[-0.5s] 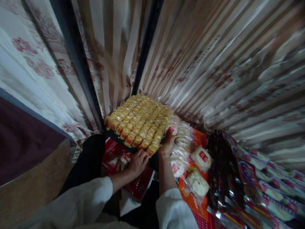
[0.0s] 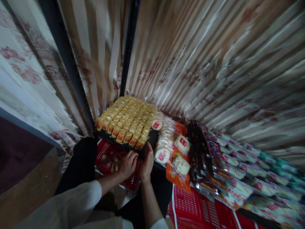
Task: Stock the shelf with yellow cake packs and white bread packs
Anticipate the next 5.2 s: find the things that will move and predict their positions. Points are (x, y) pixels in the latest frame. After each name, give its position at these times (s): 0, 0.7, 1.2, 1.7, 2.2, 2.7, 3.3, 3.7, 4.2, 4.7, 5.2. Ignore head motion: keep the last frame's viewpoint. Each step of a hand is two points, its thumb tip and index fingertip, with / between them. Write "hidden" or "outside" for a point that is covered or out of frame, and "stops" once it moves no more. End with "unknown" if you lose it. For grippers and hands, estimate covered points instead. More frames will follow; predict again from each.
white bread pack with red label: (183, 144) (183, 144) (183, 144) (182, 143) (184, 144) (173, 129) (160, 126) (158, 125) (158, 124) stops
left hand: (135, 157)/(139, 157) (149, 168)/(155, 169) (164, 167)/(171, 169) (158, 169)/(166, 169) (161, 163)/(168, 164) (163, 153)/(168, 147) (160, 145)/(162, 140) (160, 136)/(157, 131) (158, 132)/(159, 127) stops
right hand: (152, 152)/(150, 144) (172, 157)/(172, 151) (189, 150)/(195, 149) (186, 148)/(197, 147) (183, 146)/(198, 145) (178, 131)/(181, 125) (163, 125)/(163, 120) (160, 123)/(160, 119) stops

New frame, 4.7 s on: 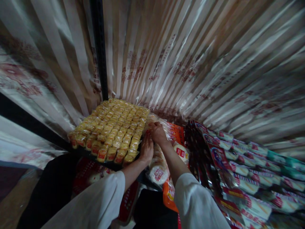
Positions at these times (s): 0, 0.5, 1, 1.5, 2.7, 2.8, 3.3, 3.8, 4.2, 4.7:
white bread pack with red label: (181, 153) (181, 153) (181, 153) (181, 153) (181, 148) (181, 148) (151, 137) (147, 136) stops
left hand: (150, 140)/(151, 133) (150, 139)/(151, 133) (149, 138)/(151, 133) (149, 138)/(152, 132) (164, 173)/(172, 169) (164, 174)/(172, 168) (153, 169)/(157, 156) (148, 157)/(150, 148) (150, 148)/(151, 142) (149, 145)/(149, 139)

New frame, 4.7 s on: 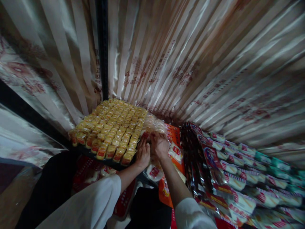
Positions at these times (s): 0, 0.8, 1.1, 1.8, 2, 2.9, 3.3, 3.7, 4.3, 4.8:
white bread pack with red label: (175, 151) (175, 151) (175, 151) (172, 151) (172, 152) (150, 152) (152, 150) (148, 139) (146, 140) (145, 140)
left hand: (147, 144)/(147, 139) (147, 145)/(149, 141) (146, 144)/(148, 140) (149, 149)/(150, 146) (151, 156)/(153, 151) (151, 153)/(152, 151) (151, 151)/(152, 152) (146, 158)/(148, 152) (144, 154)/(145, 147) (145, 150)/(146, 141)
right hand: (152, 136)/(152, 135) (151, 133)/(149, 133) (151, 134)/(147, 133) (170, 154)/(172, 147) (173, 154)/(173, 148) (157, 163)/(152, 154) (158, 147)/(160, 140) (155, 137)/(153, 131) (152, 138)/(148, 134) (150, 137)/(149, 130)

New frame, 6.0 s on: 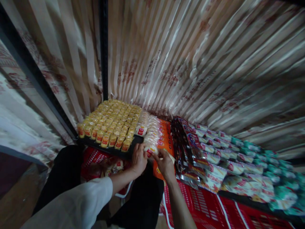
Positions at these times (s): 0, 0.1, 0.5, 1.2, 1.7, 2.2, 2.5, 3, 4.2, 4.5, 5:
white bread pack with red label: (151, 151) (150, 146) (145, 131) (141, 134) (139, 133) (139, 134) (139, 134) (139, 134) hidden hidden hidden
white bread pack with red label: hidden hidden (148, 148) (148, 148) (148, 148) (148, 148) (148, 148) (149, 150) (139, 137) stops
left hand: (144, 153)/(147, 146) (144, 150)/(146, 141) (142, 153)/(143, 139) (144, 155)/(148, 144) (140, 150)/(142, 139) (139, 148)/(140, 138) (140, 150)/(143, 143) (143, 157)/(145, 146) (143, 164)/(144, 151) (142, 167)/(144, 154) (137, 167)/(141, 156)
right hand: (154, 153)/(156, 150) (154, 148)/(155, 147) (149, 132)/(151, 130) (145, 133)/(144, 130) (143, 132)/(147, 126) (145, 130)/(145, 127) (157, 137)/(159, 134) (157, 148)/(158, 146) (141, 134)/(143, 133) (141, 134)/(144, 130) (143, 135)/(143, 129)

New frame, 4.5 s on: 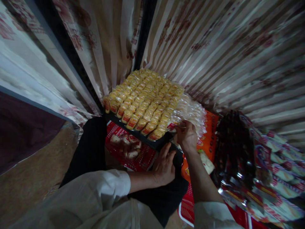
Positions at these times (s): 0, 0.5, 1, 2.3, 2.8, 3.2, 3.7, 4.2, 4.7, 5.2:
white bread pack with red label: (206, 163) (206, 163) (206, 163) (206, 163) (206, 163) (206, 163) (206, 163) (206, 163) (200, 161) (199, 160)
left hand: (171, 165)/(176, 152) (165, 163)/(173, 153) (156, 167)/(166, 158) (167, 157)/(176, 153) (167, 152)/(175, 147) (167, 154)/(176, 143) (166, 148)/(172, 136) (165, 148)/(173, 137) (172, 169)/(184, 167) (177, 174)/(188, 174)
right hand: (177, 126)/(181, 121) (181, 129)/(183, 120) (178, 130)/(173, 124) (188, 144)/(201, 141) (195, 146)/(200, 140) (184, 140)/(187, 133) (179, 134)/(192, 126) (192, 141)/(199, 134) (207, 169)/(216, 165) (200, 166)/(222, 165)

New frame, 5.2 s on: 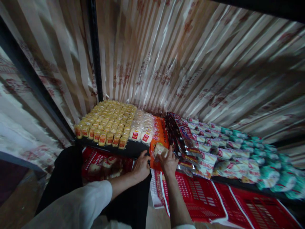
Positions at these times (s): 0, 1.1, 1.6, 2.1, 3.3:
white bread pack with red label: (161, 151) (150, 146) (148, 144) (146, 140) (146, 138)
left hand: (145, 165)/(151, 161) (145, 150)/(146, 144) (140, 147)/(143, 144) (140, 148)/(144, 141) (140, 152)/(145, 147)
right hand: (159, 154)/(170, 147) (159, 145)/(154, 150) (149, 147)/(150, 148) (150, 141)/(150, 144) (146, 141)/(147, 139)

